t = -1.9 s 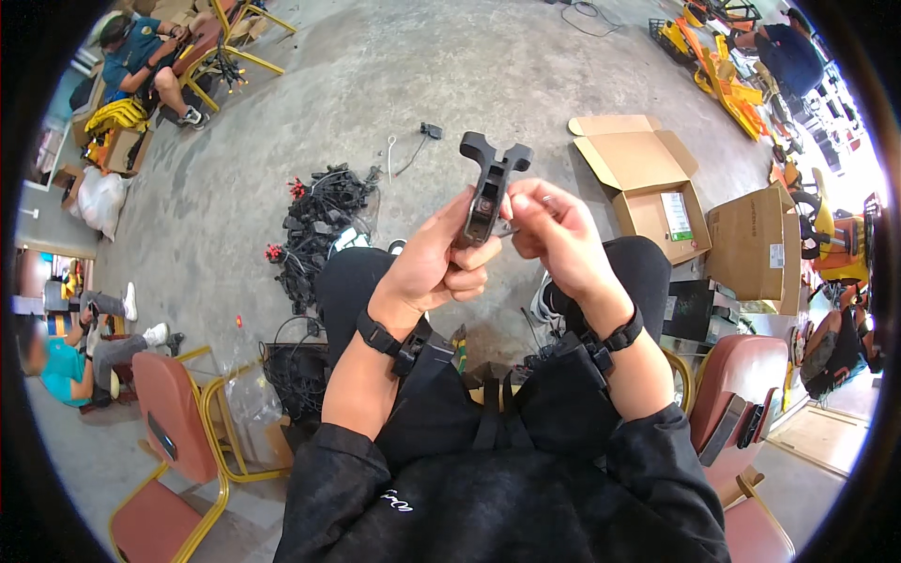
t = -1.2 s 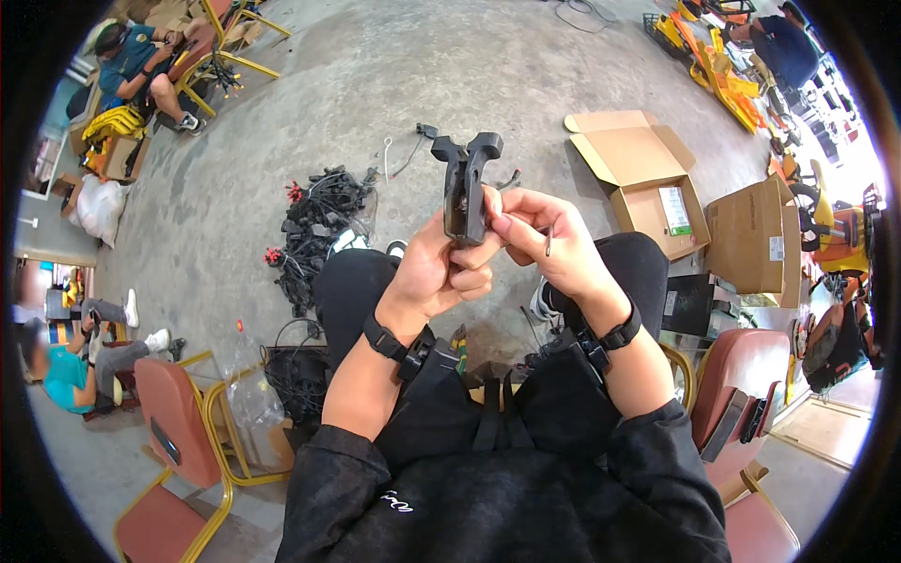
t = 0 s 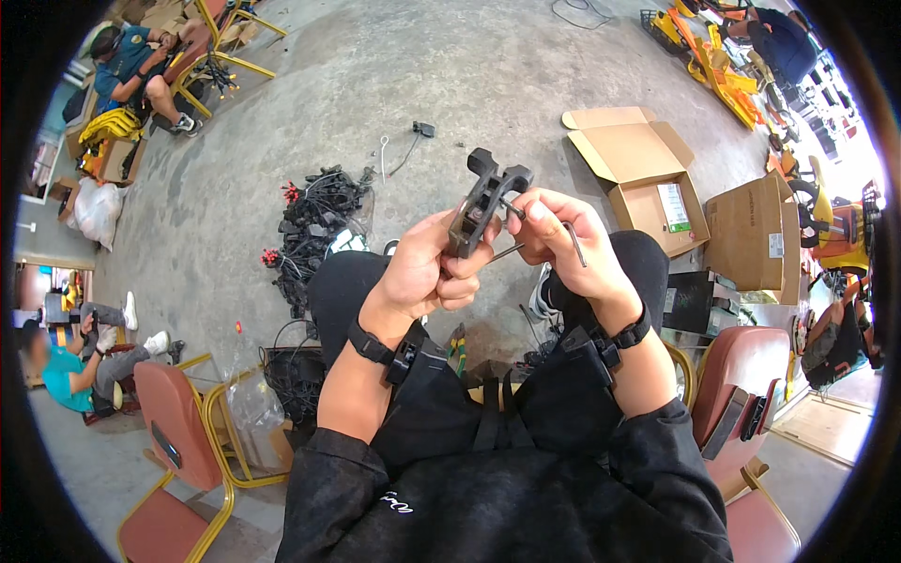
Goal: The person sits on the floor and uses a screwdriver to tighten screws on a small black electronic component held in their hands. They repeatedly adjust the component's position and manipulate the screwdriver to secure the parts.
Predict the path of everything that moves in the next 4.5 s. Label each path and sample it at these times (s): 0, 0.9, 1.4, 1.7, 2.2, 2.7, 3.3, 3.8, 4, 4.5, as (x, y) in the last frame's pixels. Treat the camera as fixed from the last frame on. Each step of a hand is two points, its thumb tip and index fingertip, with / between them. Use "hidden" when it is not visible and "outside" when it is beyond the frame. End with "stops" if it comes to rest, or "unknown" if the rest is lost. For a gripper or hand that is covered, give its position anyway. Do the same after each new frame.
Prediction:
black plastic component with cable: (484, 201) (492, 204) (497, 209) (497, 223) (495, 231) (548, 200) (542, 196) (508, 227) (504, 231) (509, 250)
metal hex key: (567, 232) (571, 227) (557, 233) (557, 243) (559, 247) (605, 229) (602, 224) (575, 241) (571, 244) (573, 255)
left hand: (455, 202)/(491, 238) (460, 198)/(501, 240) (473, 207)/(505, 247) (479, 220)/(507, 260) (475, 227)/(499, 271) (405, 185)/(429, 197) (436, 201)/(451, 174) (439, 186)/(460, 172) (456, 195)/(465, 182) (474, 220)/(480, 216)
right hand: (524, 205)/(507, 230) (527, 193)/(514, 220) (514, 201)/(514, 217) (506, 216)/(509, 217) (501, 237)/(496, 234) (569, 205)/(542, 178) (552, 199)/(547, 197) (511, 244)/(515, 211) (507, 246)/(510, 214) (514, 265)/(510, 225)

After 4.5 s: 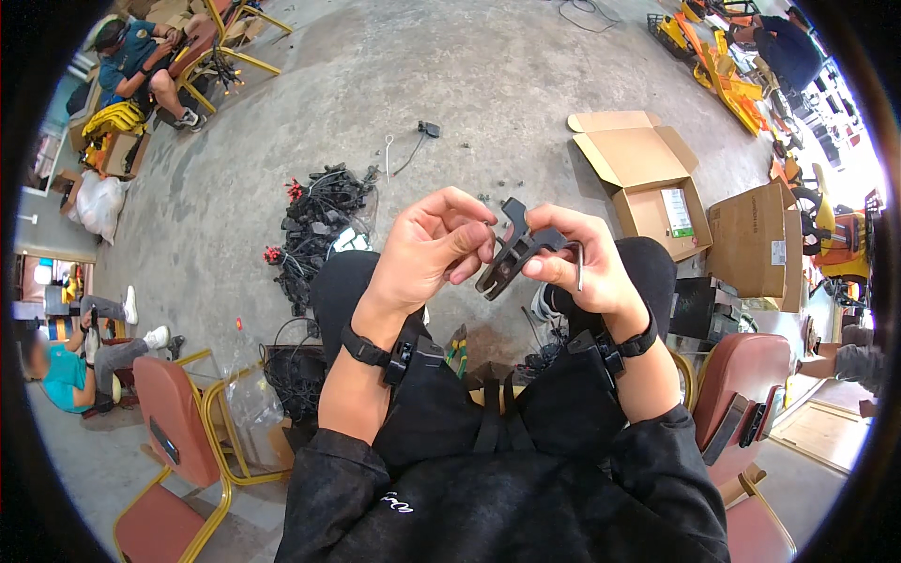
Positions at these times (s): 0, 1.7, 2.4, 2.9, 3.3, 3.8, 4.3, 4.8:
black plastic component with cable: (515, 253) (527, 252) (530, 237) (519, 239) (518, 242) (522, 245) (517, 247) (515, 255)
metal hex key: (580, 260) (540, 212) (576, 279) (571, 280) (573, 281) (581, 280) stops
left hand: (481, 223)/(487, 218) (435, 195)/(444, 172) (468, 223)/(503, 218) (455, 226)/(492, 224) (457, 227)/(486, 231) (446, 207)/(452, 185) (460, 214)/(460, 196) (486, 250)/(471, 222)
right hand: (520, 269)/(517, 229) (531, 277)/(520, 234) (522, 256)/(537, 211) (518, 259)/(524, 217) (510, 267)/(521, 219) (512, 269)/(533, 219) (506, 272)/(525, 220) (514, 275)/(518, 227)

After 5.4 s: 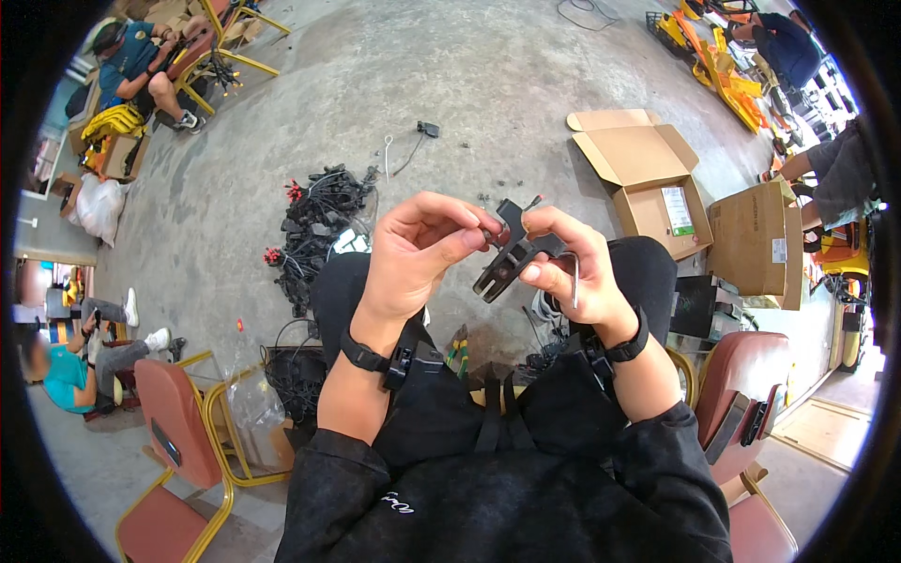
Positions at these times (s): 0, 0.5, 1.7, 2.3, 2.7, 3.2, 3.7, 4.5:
metal hex key: (576, 274) (574, 272) (574, 269) (570, 270) (569, 269) (568, 268) (565, 269) (580, 257)
small metal nut: hidden hidden hidden (465, 221) (486, 236) (489, 230) (494, 232) (501, 235)
left hand: (474, 240)/(467, 222) (475, 238)/(477, 221) (478, 240)/(477, 218) (469, 224)/(466, 202) (481, 233)/(487, 221) (472, 221)/(483, 211) (475, 220)/(485, 217) (502, 241)/(500, 219)
right hand: (512, 278)/(517, 228) (512, 273)/(514, 228) (513, 268)/(510, 226) (512, 265)/(509, 227) (509, 264)/(510, 225) (511, 260)/(512, 220) (509, 259)/(513, 218) (536, 238)/(510, 234)

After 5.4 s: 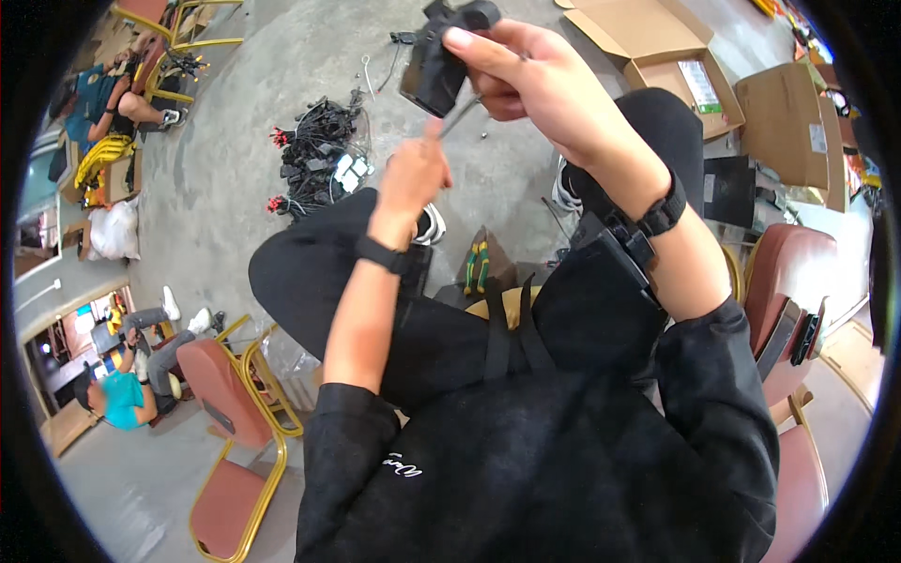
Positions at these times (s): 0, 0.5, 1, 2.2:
black plastic component with cable: (439, 59) (486, 42) (563, 19) (446, 86)
metal hex key: (472, 106) (525, 61) (611, 63) (520, 95)
green and yellow pliers: (477, 262) (484, 247) (498, 171) (387, 134)
left hand: (438, 123)/(444, 181) (495, 268)/(480, 264) (491, 203)/(507, 179) (426, 192)/(432, 140)
right hand: (448, 39)/(442, 57) (491, 26)/(488, 43) (578, 10)/(552, 12) (455, 79)/(445, 79)

